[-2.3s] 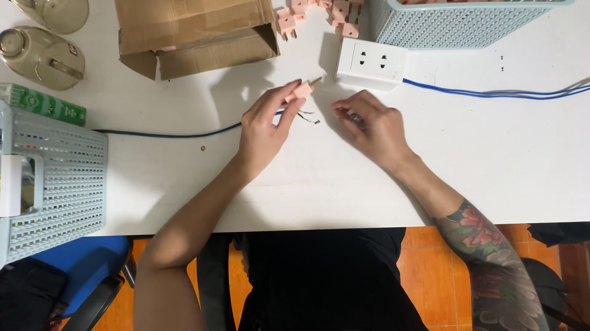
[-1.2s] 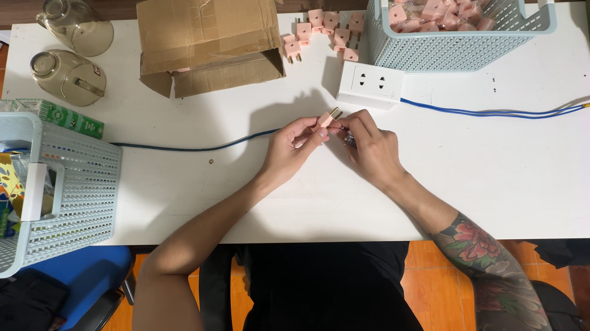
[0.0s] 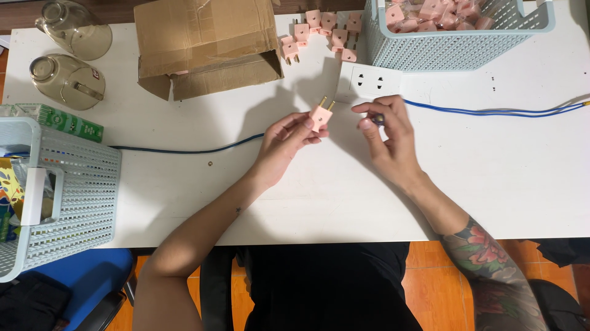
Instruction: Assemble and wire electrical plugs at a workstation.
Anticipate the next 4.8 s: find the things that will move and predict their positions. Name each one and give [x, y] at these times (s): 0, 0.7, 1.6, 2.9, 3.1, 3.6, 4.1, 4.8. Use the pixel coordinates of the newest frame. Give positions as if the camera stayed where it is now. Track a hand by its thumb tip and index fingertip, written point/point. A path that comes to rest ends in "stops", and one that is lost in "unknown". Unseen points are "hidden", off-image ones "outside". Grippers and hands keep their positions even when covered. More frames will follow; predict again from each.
pink two-pin plug: [320, 117] [302, 105] [307, 110] [317, 119] [318, 120] [317, 119] [315, 117] [313, 115]
clear tester screwdriver: [371, 116] [351, 126] [344, 120] [340, 130] stops
left hand: [311, 124]/[320, 118] [292, 113]/[301, 107] [303, 124]/[301, 116] [310, 133]/[310, 124] [310, 133]/[311, 124] [309, 132]/[309, 123] [308, 131]/[308, 122] [306, 130]/[305, 119]
right hand: [362, 119]/[355, 109] [356, 132]/[357, 121] [355, 126]/[352, 119] [343, 131]/[339, 129] [336, 142]/[343, 131] [341, 133]/[340, 127] [347, 128]/[339, 128] [337, 136]/[339, 128]

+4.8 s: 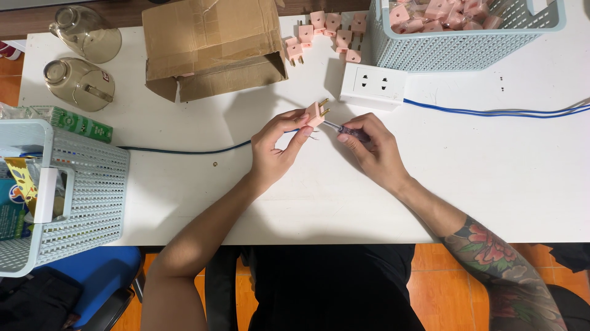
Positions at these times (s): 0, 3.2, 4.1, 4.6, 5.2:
clear tester screwdriver: [347, 131] hidden [356, 137] [357, 142] [358, 134]
dark blue cable with stripped ends: [212, 153] [212, 153] [239, 157] [240, 164] [244, 154]
left hand: [308, 129]/[307, 119] [279, 139]/[273, 129] [318, 165]/[315, 166] stops

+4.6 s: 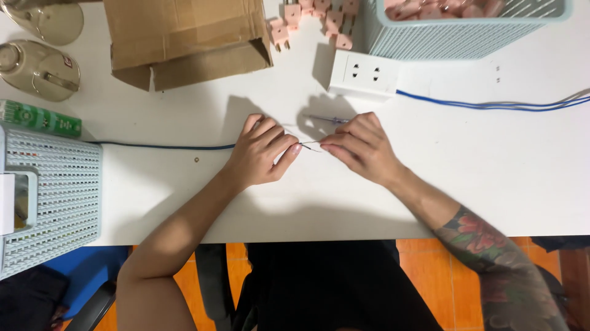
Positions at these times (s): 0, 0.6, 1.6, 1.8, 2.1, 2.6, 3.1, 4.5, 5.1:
clear tester screwdriver: [337, 120] [339, 112] [327, 116] [325, 116] [327, 114] [326, 115] [324, 118] [327, 111] [327, 109]
dark blue cable with stripped ends: [203, 148] [209, 143] [191, 145] [193, 146] [196, 145] [198, 145] [197, 146] [201, 133] [201, 131]
left hand: [297, 147]/[295, 147] [299, 149]/[297, 149] [307, 143]/[302, 144] [307, 141]/[301, 142] [307, 142]/[303, 143] [307, 139]/[303, 141] [310, 138]/[306, 138] [312, 135]/[308, 133] [312, 133]/[307, 134]
right hand: [325, 147]/[326, 141] [325, 141]/[324, 135] [321, 143]/[322, 142] [320, 141]/[321, 139] [323, 139]/[325, 131] [322, 134]/[324, 128] [326, 130]/[326, 126] [326, 131]/[326, 128] [325, 125]/[325, 125]

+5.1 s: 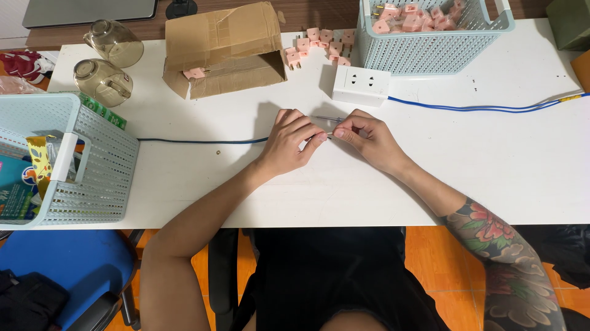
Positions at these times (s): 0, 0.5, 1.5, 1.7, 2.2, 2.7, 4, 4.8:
clear tester screwdriver: [337, 120] [333, 120] [347, 118] [362, 108] [368, 95] [393, 90] [353, 126] [353, 128]
pink two-pin plug: [293, 58] [293, 58] [293, 58] [297, 65] [307, 83] [316, 99] [333, 146] [336, 149]
left hand: [325, 136]/[320, 139] [322, 130]/[317, 135] [316, 96]/[311, 75] [317, 72]/[293, 63] [320, 83]/[304, 75] [317, 115]/[316, 93] [333, 155]/[336, 140] [333, 158]/[338, 145]
right hand: [336, 132]/[336, 134] [335, 131]/[334, 130] [355, 125]/[359, 119] [366, 115]/[370, 113] [373, 106]/[377, 99] [382, 91]/[386, 86] [352, 130]/[352, 114] [350, 132]/[350, 115]

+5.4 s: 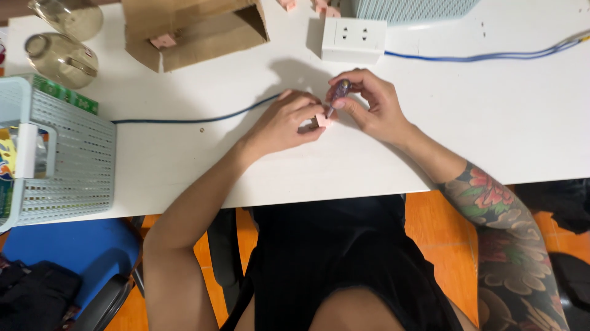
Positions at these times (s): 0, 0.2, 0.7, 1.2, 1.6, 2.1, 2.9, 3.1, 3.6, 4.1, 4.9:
clear tester screwdriver: [337, 96] [338, 97] [335, 97] [331, 95] [331, 101] [331, 100] [330, 103] [328, 103] [329, 103] [329, 101] [350, 84]
left hand: [323, 128]/[325, 114] [323, 128]/[323, 116] [324, 129]/[322, 115] [326, 128]/[326, 113] [324, 127]/[325, 114] [324, 126]/[326, 114] [318, 124]/[326, 116] [329, 131]/[325, 117] [328, 129]/[328, 111] [329, 131]/[323, 102] [328, 122]/[323, 110]
right hand: [333, 104]/[332, 82] [333, 105]/[333, 85] [333, 103]/[332, 76] [328, 95]/[327, 78] [333, 97]/[322, 83] [333, 97]/[323, 87] [330, 102]/[319, 91] [328, 103]/[322, 90] [333, 99]/[320, 88] [324, 106]/[319, 85] [351, 79]/[354, 62]

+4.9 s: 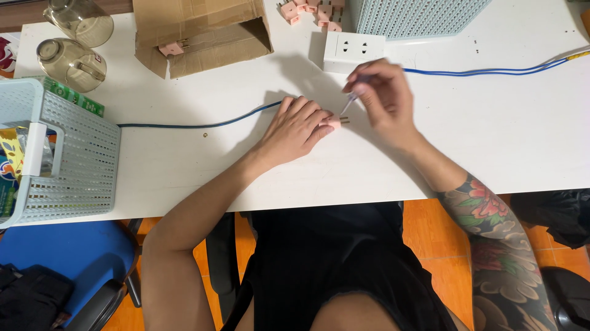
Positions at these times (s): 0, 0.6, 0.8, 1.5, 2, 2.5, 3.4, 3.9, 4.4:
clear tester screwdriver: [355, 93] [380, 91] [369, 115] [364, 136] [356, 125] [340, 105] [346, 125] [357, 115] [374, 96]
pink two-pin plug: [332, 121] [330, 125] [315, 110] [306, 103] [305, 103] [307, 104] [317, 126] [323, 129] [327, 126]
pink plug cover: hidden hidden hidden hidden hidden hidden hidden [327, 117] [347, 97]
small metal screw: hidden hidden [328, 126] [328, 127] hidden hidden [306, 89] stops
left hand: [332, 130]/[326, 119] [322, 114]/[330, 106] [306, 97]/[314, 93] [294, 94]/[303, 88] [295, 94]/[303, 85] [298, 96]/[306, 89] [321, 131]/[321, 108] [319, 143]/[318, 97] [331, 136]/[330, 114]
right hand: [356, 88]/[359, 72] [362, 89]/[354, 84] [364, 116]/[342, 113] [347, 137]/[326, 131] [340, 125]/[328, 117] [324, 109]/[322, 105] [324, 136]/[326, 119] [333, 131]/[334, 115] [355, 110]/[357, 95]

